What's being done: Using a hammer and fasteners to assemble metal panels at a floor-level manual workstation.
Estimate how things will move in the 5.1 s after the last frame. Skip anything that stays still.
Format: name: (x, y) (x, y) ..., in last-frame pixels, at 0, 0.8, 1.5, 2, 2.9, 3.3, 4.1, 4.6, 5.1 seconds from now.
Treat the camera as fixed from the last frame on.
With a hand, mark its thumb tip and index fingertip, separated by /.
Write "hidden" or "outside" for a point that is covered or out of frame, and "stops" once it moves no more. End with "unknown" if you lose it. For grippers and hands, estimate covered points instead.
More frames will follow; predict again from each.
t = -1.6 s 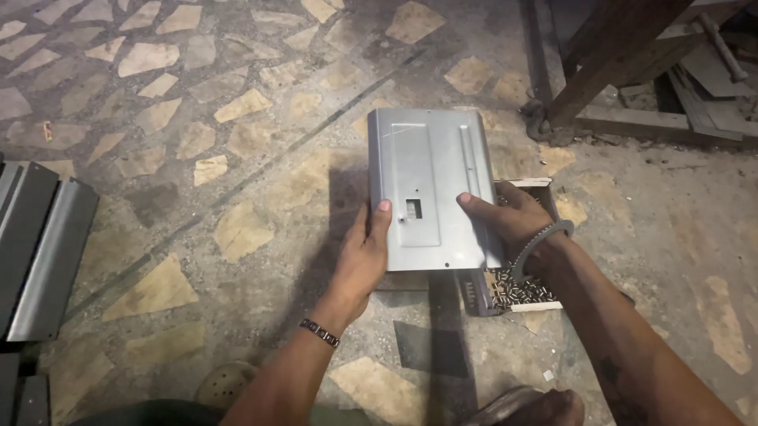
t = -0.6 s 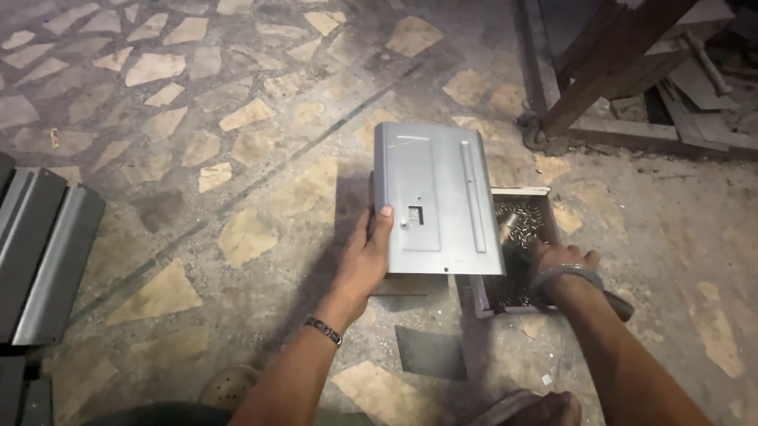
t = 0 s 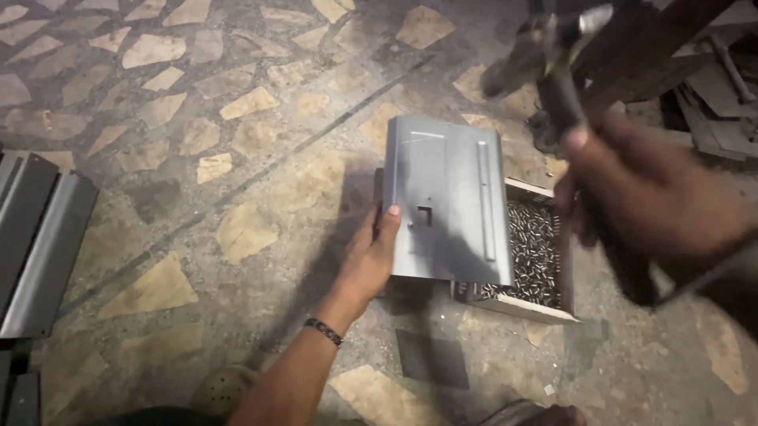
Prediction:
grey metal cover panel: (447, 199) (446, 200) (439, 199) (436, 198) (444, 201) (448, 200) (718, 221) (676, 328) (757, 350)
ball-peen hammer: (577, 136) (527, 192) (497, 228) (488, 232) (574, 201) (545, 251) (560, 272) stops
left hand: (396, 209)/(385, 199) (395, 207)/(373, 207) (387, 210)/(386, 204) (388, 207)/(387, 201) (391, 208)/(378, 201) (394, 207)/(378, 202) (416, 201)/(398, 172) (404, 223)/(379, 194) (392, 232)/(383, 194)
right hand: (567, 151)/(561, 155) (536, 236)/(541, 161) (497, 255)/(494, 189) (493, 260)/(491, 193) (573, 220)/(581, 179) (521, 224)/(512, 228) (711, 237)/(711, 243) (684, 327)/(690, 319) (487, 273)/(483, 265)

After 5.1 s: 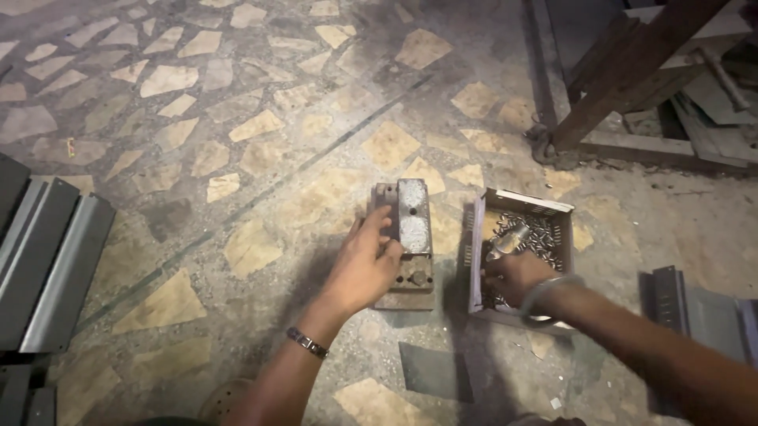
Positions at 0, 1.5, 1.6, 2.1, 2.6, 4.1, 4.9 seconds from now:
left hand: (393, 244)/(384, 207) (401, 258)/(392, 206) stops
right hand: (491, 282)/(487, 274) (413, 233)/(416, 225) (415, 236)/(415, 220) (419, 237)/(422, 225) (420, 238)/(421, 224) (444, 206)/(450, 185) (462, 189)/(463, 182)

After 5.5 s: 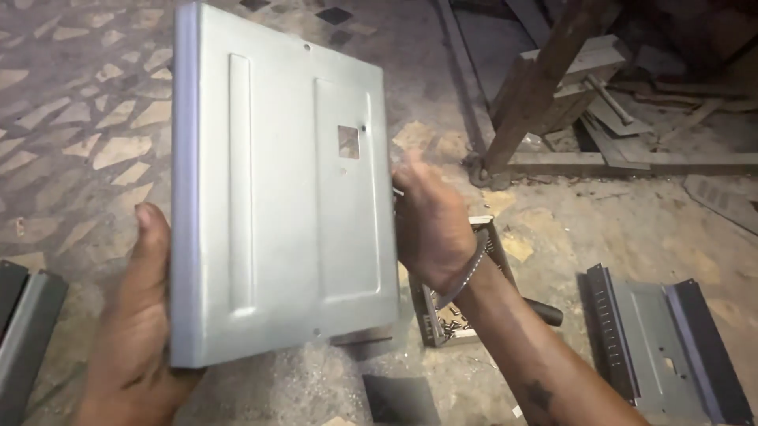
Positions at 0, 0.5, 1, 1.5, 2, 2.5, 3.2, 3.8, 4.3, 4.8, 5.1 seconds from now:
grey metal cover panel: (284, 189) (325, 143) (377, 165) (372, 257) (371, 261) (372, 262) (374, 260) stops
ball-peen hammer: (539, 311) (539, 311) (539, 311) (539, 311) (539, 311) (539, 311) (496, 287) (485, 150) (395, 262) (394, 264) (490, 168)
left hand: (219, 275)/(204, 238) (293, 220)/(278, 131) (320, 201)/(325, 214) (329, 266)/(321, 278) (334, 269)/(314, 286) (333, 271)/(314, 289) (335, 270)/(317, 286) (336, 271)/(327, 282) (330, 264)/(316, 291) (332, 264)/(321, 282) (331, 265)/(334, 277)
right hand: (423, 144)/(357, 162) (378, 173)/(386, 86) (419, 188)/(403, 198) (392, 248)/(391, 247) (385, 249)/(396, 259) (385, 250)/(398, 260) (480, 291)/(485, 276) (467, 147)/(470, 165) (390, 273)/(414, 278) (396, 269)/(415, 274) (445, 221)/(435, 241)

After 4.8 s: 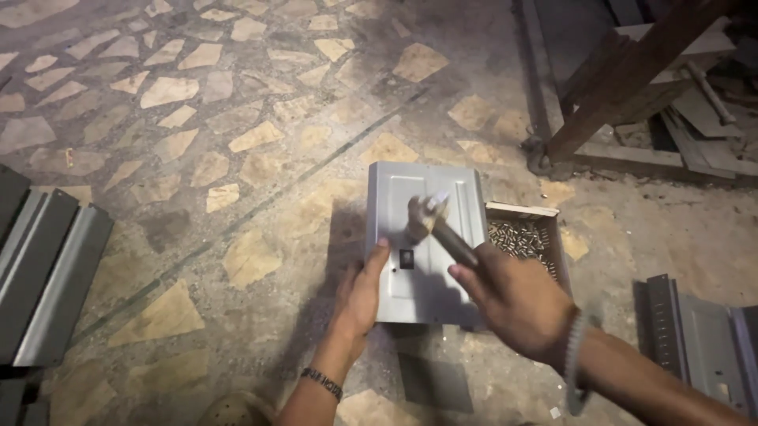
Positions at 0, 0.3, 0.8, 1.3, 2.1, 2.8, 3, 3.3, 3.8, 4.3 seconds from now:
grey metal cover panel: (426, 243) (431, 244) (433, 247) (433, 244) (430, 246) (417, 239) (390, 226) (381, 215) (348, 175) (343, 170)
ball-peen hammer: (462, 252) (620, 158) (687, 183) (608, 153) (559, 256) (553, 289) stops
left hand: (384, 241)/(363, 257) (384, 242)/(377, 254) (386, 244)/(375, 261) (385, 242)/(380, 256) (383, 243)/(389, 251) (372, 237)/(376, 247) (349, 229)/(350, 244) (359, 232)/(347, 247) (310, 207)/(356, 231) (301, 208)/(359, 224)
right hand: (460, 257)/(476, 265) (549, 214)/(527, 235) (606, 205)/(577, 207) (560, 190)/(545, 200) (535, 250)/(550, 246) (477, 308)/(476, 294) (480, 318)/(477, 307) (486, 303)/(478, 292) (480, 314)/(478, 307) (488, 299)/(488, 292)

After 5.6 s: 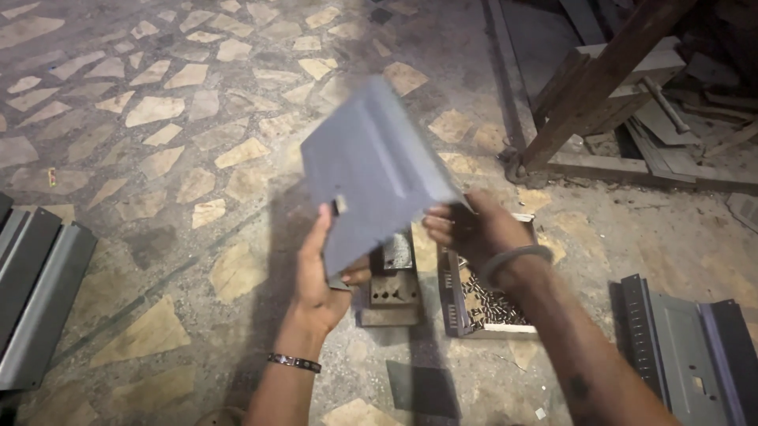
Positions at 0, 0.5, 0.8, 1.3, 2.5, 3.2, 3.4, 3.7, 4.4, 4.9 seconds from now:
grey metal cover panel: (373, 172) (416, 222) (413, 229) (414, 232) (423, 232) stops
ball-peen hammer: (497, 278) (497, 278) (497, 278) (497, 278) (528, 277) (528, 164) (472, 173) (427, 279) (469, 222) (522, 182)
left hand: (321, 212)/(359, 225) (370, 231)/(367, 244) (369, 237)/(373, 247) (371, 239)/(369, 252) (376, 240)/(353, 265) (373, 238)/(372, 260) (373, 239)/(364, 261) (366, 239)/(375, 251) stops
right hand: (462, 191)/(438, 202) (444, 219)/(454, 229) (439, 221)/(457, 234) (440, 224)/(457, 240) (506, 282)/(517, 263) (523, 176)/(533, 199) (490, 193)/(497, 223) (446, 297)/(458, 306) (483, 267)/(482, 279) (515, 241)/(501, 259)

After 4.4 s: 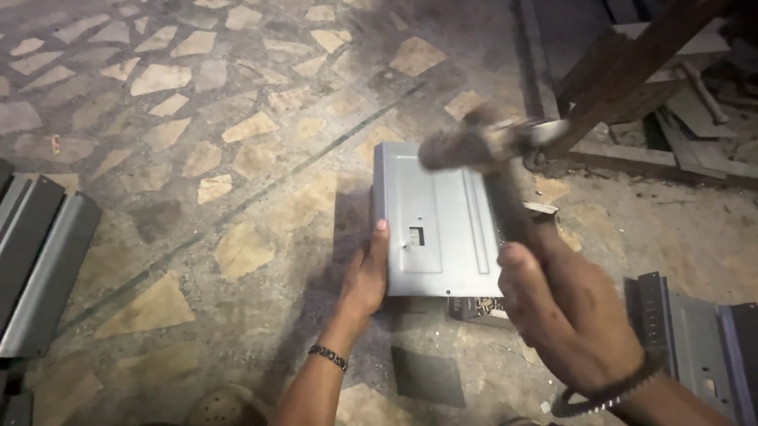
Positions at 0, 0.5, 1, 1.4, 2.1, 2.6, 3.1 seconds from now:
ball-peen hammer: (512, 213) (592, 168) (608, 156) (460, 257) (575, 184) (562, 214) (546, 277)
left hand: (382, 225)/(382, 237) (382, 224)/(385, 238) (381, 224)/(383, 240) (376, 227)/(384, 231) (378, 224)/(380, 241) (400, 234)/(383, 240) (384, 228)/(375, 236)
right hand: (507, 261)/(503, 273) (547, 236)/(528, 254) (563, 229)/(545, 240) (472, 287)/(477, 287) (524, 258)/(512, 264) (549, 227)/(549, 257) (542, 283)/(556, 267)

